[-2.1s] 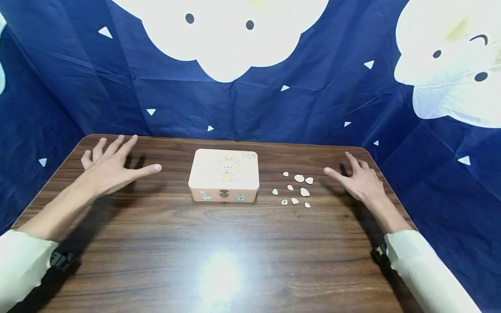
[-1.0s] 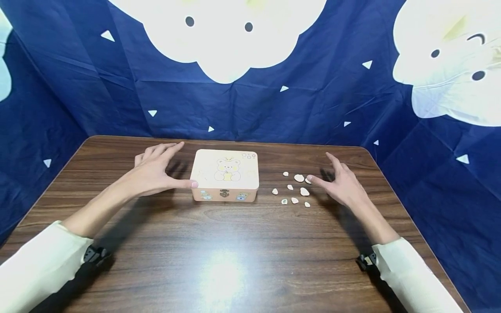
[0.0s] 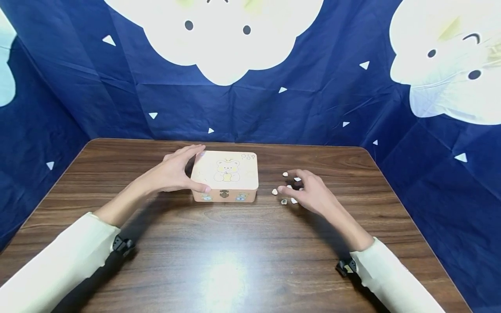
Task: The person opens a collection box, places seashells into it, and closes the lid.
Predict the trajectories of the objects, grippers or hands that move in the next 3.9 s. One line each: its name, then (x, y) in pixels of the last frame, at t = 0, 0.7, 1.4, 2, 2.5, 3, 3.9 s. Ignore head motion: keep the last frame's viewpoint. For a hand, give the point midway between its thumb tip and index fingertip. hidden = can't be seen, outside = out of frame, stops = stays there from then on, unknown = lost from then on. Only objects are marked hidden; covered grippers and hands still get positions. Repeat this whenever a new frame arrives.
right hand: (277, 181) (267, 184) (242, 202) (228, 204) (226, 198) (222, 200) (224, 196)

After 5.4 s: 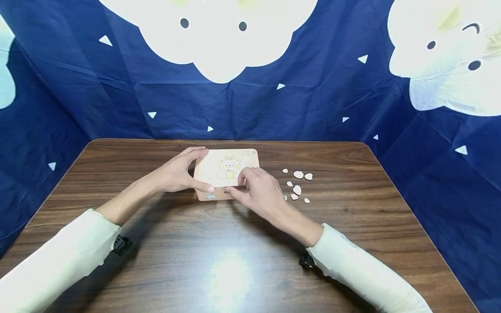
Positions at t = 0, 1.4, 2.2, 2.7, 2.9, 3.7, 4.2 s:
left hand: (203, 169) (198, 163) (195, 157) (191, 154) (191, 152) (191, 142) (190, 139)
right hand: (228, 188) (239, 165) (248, 161) (252, 156) (254, 153) (253, 143) (254, 137)

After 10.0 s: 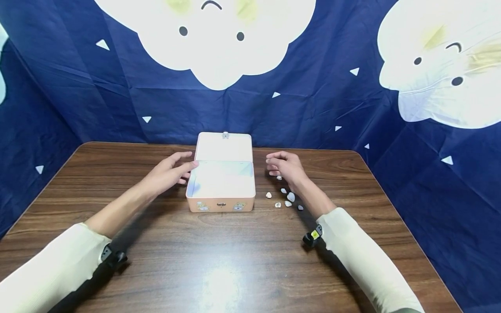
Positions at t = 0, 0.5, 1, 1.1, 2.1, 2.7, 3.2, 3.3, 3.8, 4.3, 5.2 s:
left hand: (187, 157) (191, 165) (196, 174) (196, 174) (189, 190) (183, 192) stops
right hand: (261, 158) (266, 162) (274, 163) (277, 163) (297, 169) (300, 169) (302, 176) (302, 178) (298, 183) stops

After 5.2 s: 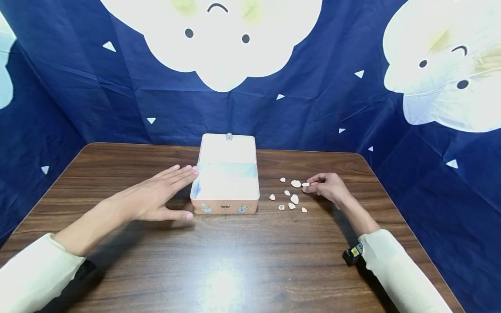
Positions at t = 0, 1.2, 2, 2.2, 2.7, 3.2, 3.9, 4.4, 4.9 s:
small white seashell: (305, 184) (305, 185) (308, 179) (308, 174) (302, 167) (288, 166) (273, 165) (260, 162) (250, 160)
right hand: (298, 187) (298, 187) (300, 180) (300, 175) (294, 168) (281, 167) (266, 167) (253, 165) (242, 162)

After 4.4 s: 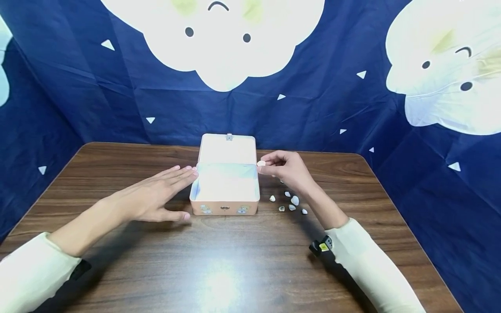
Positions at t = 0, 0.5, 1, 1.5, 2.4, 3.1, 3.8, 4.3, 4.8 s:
small white seashell: (261, 163) (251, 161) (242, 158) (234, 161) (229, 162) (232, 180) stops
right hand: (253, 166) (242, 163) (234, 161) (225, 164) (220, 166) (222, 164) (232, 166) (241, 164) (251, 165)

